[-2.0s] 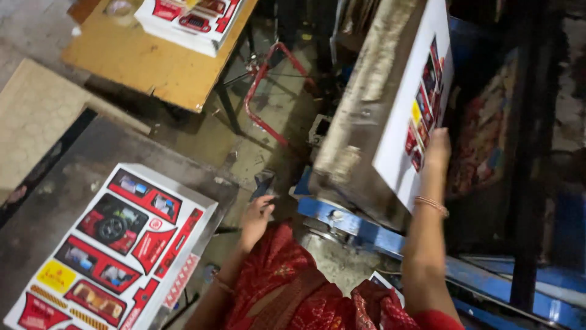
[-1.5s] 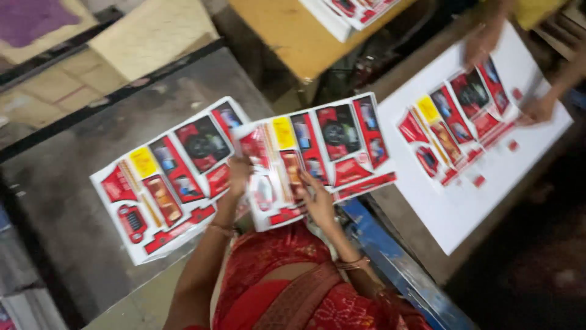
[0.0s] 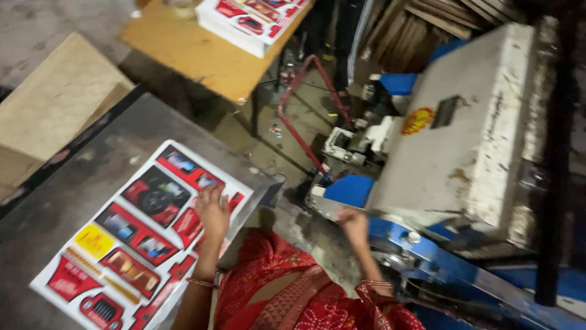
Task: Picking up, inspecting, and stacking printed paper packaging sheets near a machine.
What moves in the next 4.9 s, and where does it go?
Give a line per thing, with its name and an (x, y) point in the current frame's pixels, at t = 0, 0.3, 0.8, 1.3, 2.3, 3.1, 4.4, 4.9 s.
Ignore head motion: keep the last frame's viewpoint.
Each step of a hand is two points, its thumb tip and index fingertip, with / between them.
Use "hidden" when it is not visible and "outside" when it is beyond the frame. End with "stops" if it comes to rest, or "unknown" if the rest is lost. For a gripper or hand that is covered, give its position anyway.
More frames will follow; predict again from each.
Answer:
red car-print sheet: hidden hidden (342, 156) (133, 256) (152, 233) (152, 233) hidden hidden
red car-print sheet: hidden hidden (378, 70) (378, 70) hidden (419, 128) (142, 242) (145, 230)
left hand: (223, 198)/(220, 188) (296, 195)/(294, 185) (288, 181)/(287, 176) (48, 296)/(46, 299) (110, 230)/(106, 232) (311, 190)/(308, 180) (58, 270)/(54, 262) (197, 196)/(190, 188)
right hand: (342, 216)/(339, 215) (532, 170)/(517, 170) (296, 201)/(297, 183) (204, 249)/(197, 231) (284, 224)/(285, 219) (354, 162)/(373, 153) (233, 219)/(231, 188) (366, 199)/(363, 204)

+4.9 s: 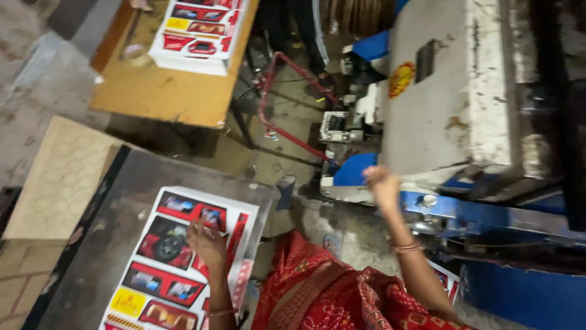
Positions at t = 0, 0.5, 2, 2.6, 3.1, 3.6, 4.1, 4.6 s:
red car-print sheet: hidden (448, 63) (162, 298) (201, 254) (201, 254) (201, 254) hidden hidden
red car-print sheet: hidden hidden hidden hidden (416, 75) (206, 239) (177, 283) (177, 283)
left hand: (211, 224)/(202, 219) (309, 193)/(303, 183) (112, 328)/(110, 323) (239, 201)/(232, 192) (323, 194)/(320, 178) (153, 295)/(148, 303) (155, 282)/(148, 268) (294, 292)/(298, 232)
right hand: (374, 172)/(373, 177) (434, 94)/(435, 102) (253, 236)/(243, 210) (429, 162)/(423, 163) (377, 121)/(396, 111) (257, 234)/(247, 217) (132, 212)/(121, 187) (221, 204)/(231, 155)

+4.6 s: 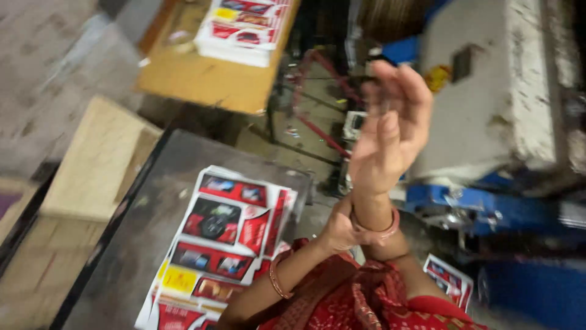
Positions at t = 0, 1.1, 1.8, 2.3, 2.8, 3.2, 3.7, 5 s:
red car-print sheet: hidden (399, 105) (216, 279) (214, 249) (228, 223) (228, 223) (228, 223) hidden
red car-print sheet: hidden (453, 95) (453, 95) (453, 95) (453, 95) (453, 95) (323, 145) (218, 259)
left hand: (380, 240)/(375, 192) (341, 170)/(343, 165) unknown
right hand: (391, 117)/(402, 76) (357, 157)/(365, 141) (257, 252)/(243, 235) (278, 214)/(270, 192) (363, 192)/(361, 192) (543, 99)/(527, 101) (320, 199)/(313, 183) (295, 214)/(291, 193)

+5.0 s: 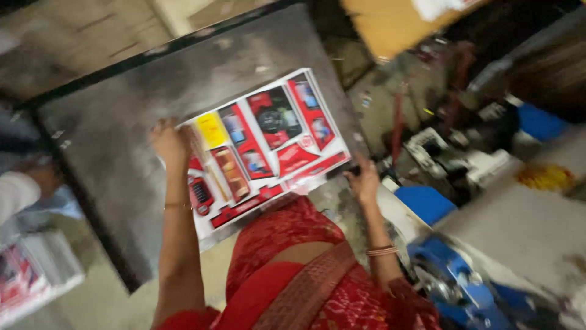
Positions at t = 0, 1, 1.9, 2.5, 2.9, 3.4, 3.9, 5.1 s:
red car-print sheet: (256, 151) (294, 154) hidden hidden hidden hidden hidden hidden
red car-print sheet: hidden (563, 184) (244, 149) (253, 150) (247, 143) (247, 143) (247, 143) hidden
red car-print sheet: hidden outside hidden hidden hidden outside (330, 145) (243, 143)
left hand: (186, 128)/(181, 121) (410, 191)/(411, 177) (151, 140)/(134, 131) (173, 121)/(167, 115) (315, 133)/(315, 119) (399, 187)/(402, 174) (239, 143)/(239, 138) (214, 117)/(207, 109)
right hand: (346, 175)/(359, 157) (472, 179)/(492, 180) (304, 180)/(315, 139) (335, 172)/(348, 149) (485, 237)/(473, 235) (528, 196)/(539, 198) (366, 176)/(366, 163) (348, 183)/(354, 173)

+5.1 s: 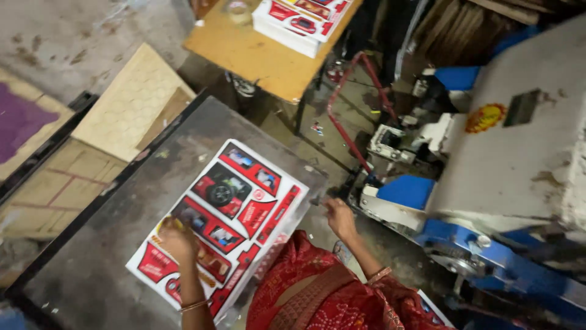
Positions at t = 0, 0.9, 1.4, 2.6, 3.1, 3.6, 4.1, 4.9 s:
red car-print sheet: (218, 229) (243, 217) hidden hidden hidden hidden hidden hidden
red car-print sheet: hidden (459, 123) (241, 210) (216, 226) (212, 225) (212, 225) hidden hidden
red car-print sheet: hidden (460, 43) (460, 43) (460, 43) (460, 43) (354, 152) (209, 238) (216, 230)
left hand: (186, 220)/(177, 217) (359, 194)/(356, 185) (181, 251)/(178, 250) (181, 220)/(167, 216) (317, 189)/(312, 177) (287, 191)/(286, 180) (132, 284)/(111, 276) (138, 241)/(135, 236)
right hand: (327, 214)/(326, 203) (402, 165)/(419, 153) (299, 210)/(293, 199) (342, 211)/(342, 206) (554, 144)/(556, 139) (333, 205)/(334, 183) (270, 221)/(267, 197) (305, 206)/(300, 184)

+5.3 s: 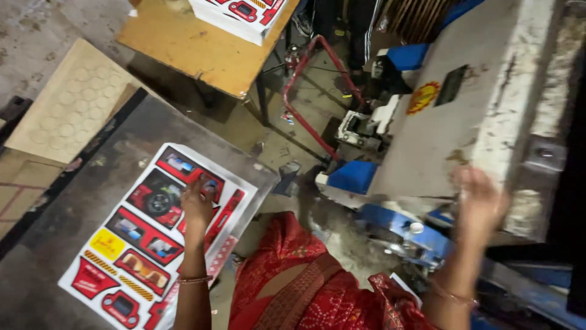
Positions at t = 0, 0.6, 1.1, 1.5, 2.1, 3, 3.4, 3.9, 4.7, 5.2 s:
red car-print sheet: hidden (367, 124) (149, 240) (145, 248) (156, 238) (167, 231) (167, 231) hidden hidden hidden
red car-print sheet: hidden (398, 39) (398, 39) hidden hidden (399, 114) (214, 182) (123, 251) (143, 238) (163, 226)
left hand: (209, 189)/(205, 179) (304, 185)/(303, 175) (105, 285)/(106, 283) (81, 282)/(66, 278) (93, 247)/(80, 246) (306, 181)/(305, 172) (168, 227)/(160, 230) (69, 290)/(46, 290) (121, 229)/(111, 226) (261, 182)/(259, 171)
right hand: (457, 187)/(460, 183) (323, 176)/(324, 167) (222, 226)/(214, 215) (241, 224)/(220, 187) (264, 213)/(261, 199) (349, 147)/(370, 132) (260, 203)/(256, 192) (213, 239)/(198, 206) (277, 211)/(279, 204) (539, 136)/(520, 140)

